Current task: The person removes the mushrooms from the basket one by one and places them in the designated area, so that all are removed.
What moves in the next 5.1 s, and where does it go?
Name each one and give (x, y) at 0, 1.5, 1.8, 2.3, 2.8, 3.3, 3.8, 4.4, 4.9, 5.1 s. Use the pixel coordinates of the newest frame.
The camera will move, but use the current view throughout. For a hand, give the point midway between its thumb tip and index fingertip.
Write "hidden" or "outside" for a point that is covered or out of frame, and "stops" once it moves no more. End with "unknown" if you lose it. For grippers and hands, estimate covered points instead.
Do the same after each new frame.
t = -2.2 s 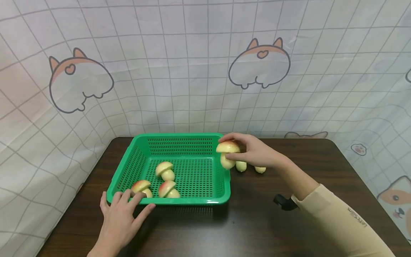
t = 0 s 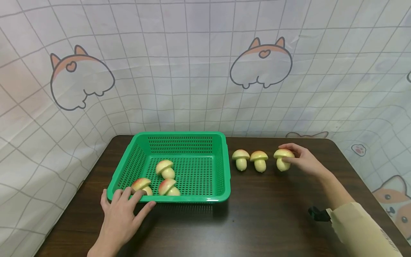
right hand: (277, 152) (275, 154) (275, 155) (275, 154) (281, 145) (264, 135) (240, 132) (212, 145) (190, 164) (184, 171)

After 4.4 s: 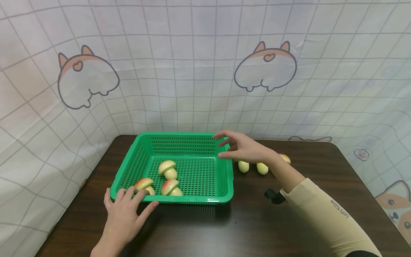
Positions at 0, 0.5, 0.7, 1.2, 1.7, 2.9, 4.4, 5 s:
yellow toy mushroom with reddish cap: (171, 188) (171, 188) (171, 188) (171, 188) (170, 188) (181, 190) (196, 170) (209, 161)
right hand: (214, 147) (193, 165) (186, 172) (174, 183) (172, 188) (178, 192) (189, 167) (204, 158)

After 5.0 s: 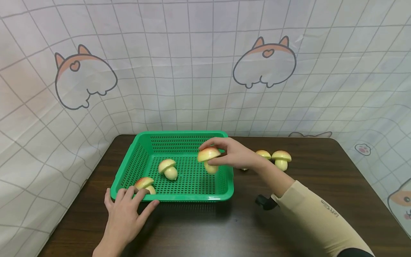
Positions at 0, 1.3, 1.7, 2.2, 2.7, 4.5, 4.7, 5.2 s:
yellow toy mushroom with reddish cap: (209, 159) (246, 160) (251, 168) (253, 175) (252, 178) (254, 183) (254, 183) (247, 182)
right hand: (204, 156) (241, 156) (244, 162) (244, 168) (242, 171) (245, 173) (246, 173) (251, 173)

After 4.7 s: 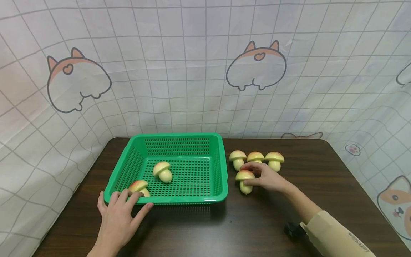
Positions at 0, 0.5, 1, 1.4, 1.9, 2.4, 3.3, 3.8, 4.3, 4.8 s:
yellow toy mushroom with reddish cap: (245, 181) (237, 178) stops
right hand: (240, 174) (245, 173) (244, 166) (229, 156) (204, 149) (180, 153) (160, 157) (156, 167) (161, 174) (162, 173)

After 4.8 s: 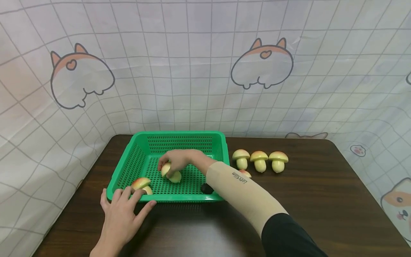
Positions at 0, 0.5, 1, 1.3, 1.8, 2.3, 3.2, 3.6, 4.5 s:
yellow toy mushroom with reddish cap: (171, 172) (169, 166) (171, 159) (172, 156) (182, 152) (196, 152) (219, 154) (227, 153) (242, 154)
right hand: (164, 171) (164, 166) (165, 160) (167, 158) (175, 154) (189, 153) (211, 154) (218, 151) (235, 151)

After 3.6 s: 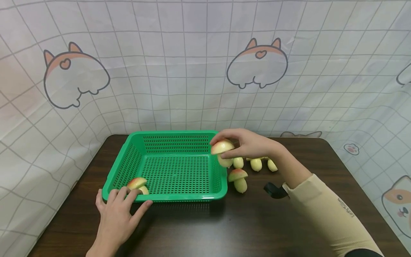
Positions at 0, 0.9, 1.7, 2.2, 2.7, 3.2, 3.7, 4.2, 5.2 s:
yellow toy mushroom with reddish cap: (223, 152) (238, 153) (252, 160) (258, 167) (262, 170) (262, 176) (261, 179) (262, 180) (266, 180)
right hand: (215, 150) (231, 150) (244, 158) (250, 162) (255, 165) (254, 170) (253, 172) (254, 173) (259, 174)

